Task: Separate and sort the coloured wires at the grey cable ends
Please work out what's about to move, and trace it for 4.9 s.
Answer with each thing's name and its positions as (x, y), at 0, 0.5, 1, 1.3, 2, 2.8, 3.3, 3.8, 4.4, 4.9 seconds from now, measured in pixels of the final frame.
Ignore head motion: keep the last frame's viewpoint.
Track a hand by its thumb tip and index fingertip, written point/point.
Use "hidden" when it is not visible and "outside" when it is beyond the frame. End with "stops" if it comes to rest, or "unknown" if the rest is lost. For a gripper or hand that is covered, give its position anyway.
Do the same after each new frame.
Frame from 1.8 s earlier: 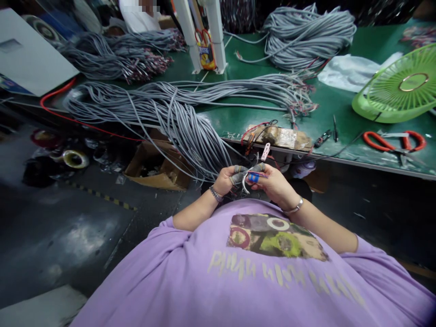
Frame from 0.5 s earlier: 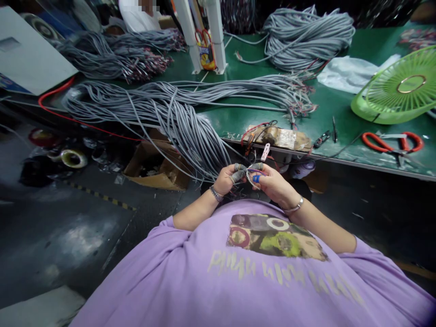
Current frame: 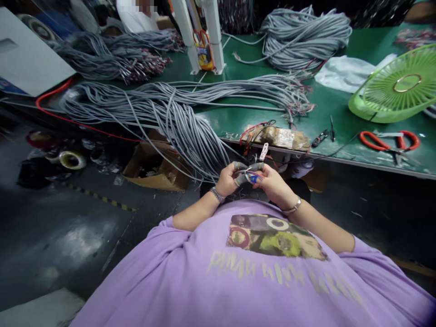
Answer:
grey cable with coloured wire ends: (243, 172) (243, 172) (241, 173) (244, 174) (242, 167) (249, 162) (255, 160) (256, 163) (257, 171) (249, 173)
left hand: (250, 179)/(245, 170) (247, 174)/(248, 171) (228, 158)/(246, 172) (236, 168)/(241, 173) (240, 171)/(240, 170) (248, 165)/(247, 160) (254, 163)/(252, 160) (256, 167)/(253, 164) (256, 174)/(254, 172) (247, 177)/(246, 173)
right hand: (249, 178)/(252, 171) (246, 179)/(250, 170) (245, 179)/(250, 170) (255, 180)/(255, 169) (249, 171)/(249, 163) (274, 150)/(270, 162) (272, 142)/(265, 156) (269, 137)/(264, 152) (274, 139)/(265, 154) (269, 147)/(262, 162)

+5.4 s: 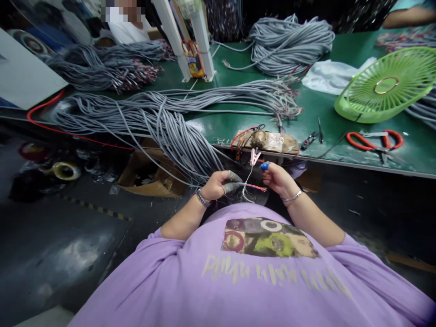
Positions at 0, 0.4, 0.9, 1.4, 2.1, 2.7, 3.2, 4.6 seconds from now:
grey cable with coloured wire ends: (243, 184) (243, 182) (246, 165) (249, 167) (245, 187) (245, 185) (243, 187) (240, 185)
left hand: (240, 186)/(240, 183) (239, 186)/(239, 182) (243, 169)/(242, 165) (248, 171)/(246, 169) (241, 190)/(241, 186) stops
right hand: (259, 167)/(265, 171) (253, 168)/(260, 172) (260, 147)/(255, 163) (258, 144)/(253, 156) (265, 153)/(257, 164) (259, 176)/(263, 183) (266, 160)/(268, 168) (250, 188)/(245, 186)

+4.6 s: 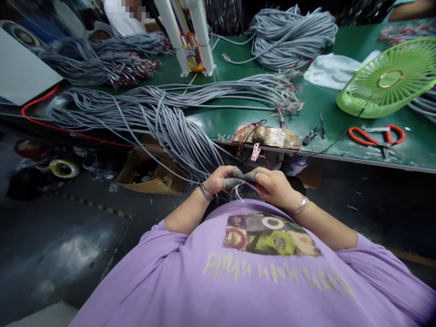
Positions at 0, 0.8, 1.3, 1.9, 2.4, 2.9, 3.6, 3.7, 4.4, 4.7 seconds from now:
grey cable with coloured wire ends: (242, 181) (246, 170) (248, 163) (251, 163) (246, 179) (241, 176) (243, 176) (243, 176) (244, 173) (246, 159)
left hand: (241, 183)/(241, 181) (244, 173)/(245, 167) (247, 165)/(246, 161) (252, 166)/(248, 162) (244, 182)/(243, 178) (239, 179)/(237, 174) (241, 176)/(239, 181) (242, 179)/(239, 183) (243, 176)/(244, 172) (244, 161)/(243, 160)
right hand: (251, 184)/(247, 182) (270, 150)/(265, 164) (261, 143)/(255, 156) (261, 140)/(252, 152) (268, 147)/(256, 159) (266, 167)/(268, 176) (254, 179)/(254, 167) (250, 181)/(247, 168) (274, 149)/(270, 162) (260, 148)/(256, 161)

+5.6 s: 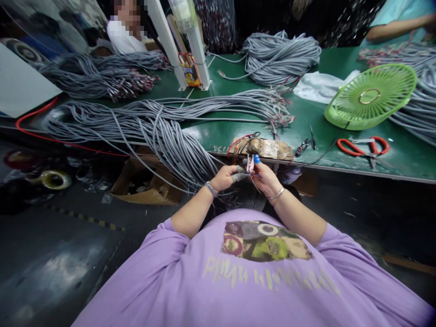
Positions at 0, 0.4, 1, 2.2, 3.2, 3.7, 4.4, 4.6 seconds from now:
grey cable with coloured wire ends: (246, 174) (245, 182) (240, 183) (243, 189) (242, 117) stops
grey cable with coloured wire ends: hidden hidden hidden hidden hidden (228, 111) (239, 198) (238, 203)
left hand: (247, 177)/(246, 176) (244, 185)/(242, 185) (239, 185)/(238, 183) (240, 192)/(240, 192) (231, 128)/(229, 120) (233, 117)/(229, 120) (236, 194)/(228, 198) (233, 200)/(225, 205)
right hand: (256, 152)/(251, 165) (261, 156)/(252, 170) (257, 153)/(249, 166) (262, 156)/(254, 169) (294, 143)/(292, 144) (293, 142)/(290, 144) (296, 141)/(294, 140) (300, 147)/(298, 141)

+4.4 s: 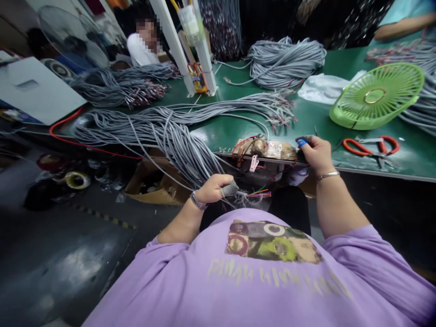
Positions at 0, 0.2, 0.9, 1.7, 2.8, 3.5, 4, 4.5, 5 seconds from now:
grey cable with coloured wire ends: (242, 194) (241, 200) (244, 178) (240, 180) (240, 178) (236, 175) (239, 178) (244, 186) (243, 186)
left hand: (239, 190)/(231, 195) (236, 196)/(229, 202) (240, 178)/(234, 187) (237, 179)/(237, 188) (239, 183)/(236, 182) (232, 173)/(230, 176) (238, 183)/(238, 181) (240, 188)/(241, 187) (242, 191)/(243, 187)
right hand: (299, 141)/(298, 140) (303, 146)/(301, 141) (245, 192)/(245, 174) (242, 183)/(241, 174) (251, 187)/(247, 175) (253, 195)/(243, 189) (280, 165)/(278, 163) (267, 178)/(260, 177) (249, 187)/(251, 188)

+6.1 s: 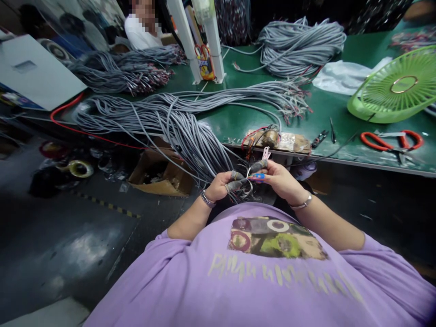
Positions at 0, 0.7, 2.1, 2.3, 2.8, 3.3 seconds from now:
grey cable with coloured wire ends: (245, 181) (243, 177) (242, 173) (242, 173) (244, 175) (242, 167)
left hand: (242, 185)/(243, 183) (238, 178)/(240, 178) (239, 179)/(239, 176) (241, 178)/(241, 176) (245, 179)/(243, 177) (244, 171)/(240, 170)
right hand: (253, 180)/(254, 170) (259, 175)/(258, 172) (263, 164)/(258, 165) (257, 180)/(254, 167) (250, 172)/(257, 163) (252, 173)/(260, 162)

